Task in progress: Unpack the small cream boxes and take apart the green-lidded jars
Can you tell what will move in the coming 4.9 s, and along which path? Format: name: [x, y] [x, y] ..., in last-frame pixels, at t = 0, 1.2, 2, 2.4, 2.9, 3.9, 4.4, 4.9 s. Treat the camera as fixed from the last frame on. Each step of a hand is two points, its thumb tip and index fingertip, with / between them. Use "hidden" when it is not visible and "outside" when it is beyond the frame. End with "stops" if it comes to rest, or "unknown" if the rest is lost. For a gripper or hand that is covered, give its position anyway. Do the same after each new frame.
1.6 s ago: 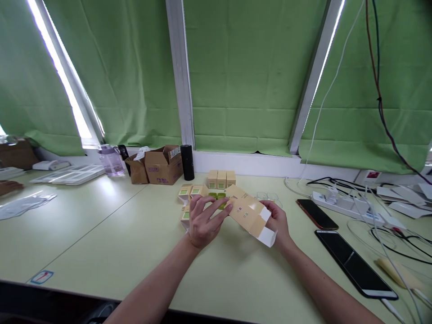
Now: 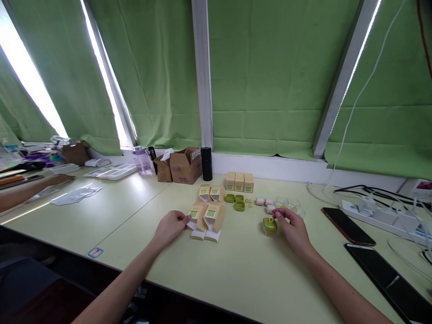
green jar lid: [270, 224] [270, 216] [271, 212] [266, 216] [262, 216] [259, 219] [259, 219] [246, 205]
small clear jar: [270, 231] [268, 222] [271, 221] [274, 219] [271, 219] [266, 223] [267, 222] [263, 218]
small gold ring handle: [271, 221] [270, 210] [268, 205] [257, 213] [254, 211] [254, 214] [254, 214] [239, 202]
left hand: [192, 216]/[186, 228] [242, 206]/[250, 210] [254, 210]/[255, 215] [259, 217]/[258, 211] [259, 213]/[256, 212] [255, 215]/[257, 216] [254, 215]/[256, 217] [243, 200]/[240, 204]
right hand: [276, 212]/[273, 213] [271, 225]/[269, 213] [281, 214]/[270, 204] [269, 225]/[273, 203] [264, 225]/[269, 204] [260, 226]/[264, 208] [260, 226]/[263, 208] [265, 225]/[266, 210]

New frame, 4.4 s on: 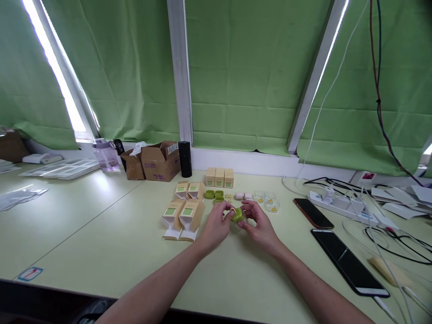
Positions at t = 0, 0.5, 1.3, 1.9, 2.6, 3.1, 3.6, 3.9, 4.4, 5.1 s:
green jar lid: [237, 215] [225, 202] [226, 204] [227, 205] [228, 205] [227, 205] [236, 212] [242, 210] [245, 211] [238, 212]
small clear jar: [245, 218] [241, 214] [263, 204] stops
white jar insert: hidden [231, 204] [232, 205] [233, 206] [233, 206] [233, 206] [241, 215] [248, 211] [251, 212] [243, 213]
small gold ring handle: [232, 211] [218, 199] [219, 201] [220, 202] [221, 202] [221, 203] [228, 207] [233, 210] [239, 211] hidden
left hand: [232, 211]/[234, 214] [221, 197]/[219, 201] [225, 199]/[220, 204] [226, 200]/[221, 204] [226, 200]/[222, 204] [226, 203]/[222, 206] [234, 210]/[229, 214] [231, 202]/[229, 215] [232, 204]/[228, 211] [242, 213]/[240, 208]
right hand: [238, 223]/[242, 204] [243, 220]/[244, 206] [267, 205]/[264, 206] [268, 206]/[268, 200] [269, 208]/[265, 210] [260, 208]/[255, 204] [247, 218]/[237, 211] [248, 212]/[246, 206] [251, 208]/[247, 209] [243, 218]/[241, 208]

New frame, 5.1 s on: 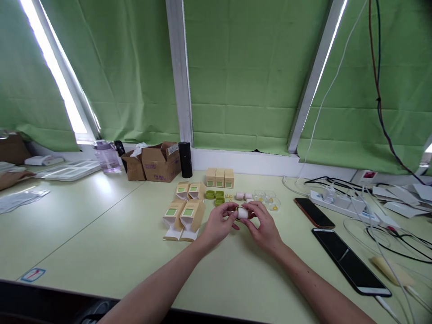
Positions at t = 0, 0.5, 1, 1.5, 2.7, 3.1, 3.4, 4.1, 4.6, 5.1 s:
green jar lid: [238, 212] [239, 214] [237, 214] [237, 213] [235, 208] [231, 204] [229, 201] [224, 198] [224, 198] [227, 199]
white jar insert: [243, 213] [243, 215] [242, 214] [243, 214] [258, 201] [256, 202] [258, 203] [240, 199] stops
left hand: [242, 213]/[240, 208] [241, 215]/[241, 209] [237, 216]/[242, 211] [237, 213]/[240, 209] [239, 212]/[234, 203] [235, 208]/[229, 197] [232, 206]/[226, 196] [227, 202]/[221, 193] [228, 203]/[221, 194] [232, 206]/[223, 196]
right hand: [244, 218]/[242, 208] [244, 220]/[240, 209] [244, 219]/[238, 209] [244, 217]/[239, 209] [263, 200]/[256, 201] [260, 202]/[255, 199] [256, 206]/[256, 197] [245, 203]/[238, 197] [246, 205]/[239, 197] [248, 203]/[243, 196]

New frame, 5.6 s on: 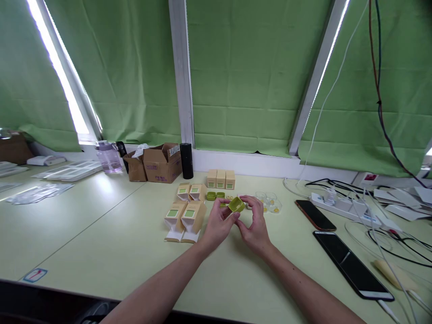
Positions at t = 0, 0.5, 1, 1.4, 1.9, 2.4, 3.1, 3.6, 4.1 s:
green jar lid: [236, 205] [241, 208] [243, 210] [244, 212] [243, 212] [241, 214] [241, 215] [243, 210] [241, 209]
left hand: [241, 213]/[230, 206] [241, 211]/[236, 212] [235, 211]/[235, 202] [236, 213]/[239, 209] [235, 213]/[238, 211] [234, 214]/[236, 213] [234, 216]/[235, 217] [236, 214]/[235, 203] [236, 217]/[236, 202]

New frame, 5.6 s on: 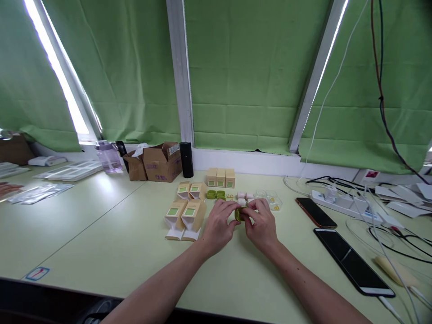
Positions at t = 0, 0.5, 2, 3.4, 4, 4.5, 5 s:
green jar lid: [240, 214] [239, 214] [238, 212] [213, 193] [214, 193] [210, 188] [211, 200]
left hand: [237, 219]/[243, 207] [235, 219]/[241, 207] [233, 216]/[239, 205] [212, 191]/[211, 199] [212, 192]/[211, 199] [212, 188]/[209, 195] [209, 199]/[209, 203]
right hand: [247, 212]/[241, 215] [246, 211]/[241, 218] [244, 211]/[242, 218] [234, 200]/[231, 203] [238, 201]/[233, 203] [236, 225]/[232, 225] [235, 226]/[231, 226]

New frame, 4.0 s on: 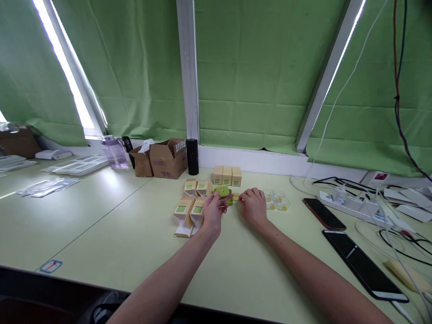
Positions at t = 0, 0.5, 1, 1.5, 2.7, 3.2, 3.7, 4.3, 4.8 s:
green jar lid: [223, 191] [219, 186] [218, 197] stops
left hand: [221, 190]/[219, 197] [221, 186]/[217, 193] [216, 197]/[216, 201] [216, 202]/[215, 202] [212, 206]/[208, 194] [208, 208]/[207, 196] [231, 205]/[235, 204] [231, 210]/[235, 209] [232, 214]/[236, 212]
right hand: [245, 200]/[240, 201] [243, 223]/[240, 224] [242, 225]/[239, 224] [242, 225]/[239, 225] [242, 225]/[239, 226] [242, 225]/[239, 225] [249, 206]/[245, 207] [242, 180]/[239, 171] [242, 183]/[236, 176]

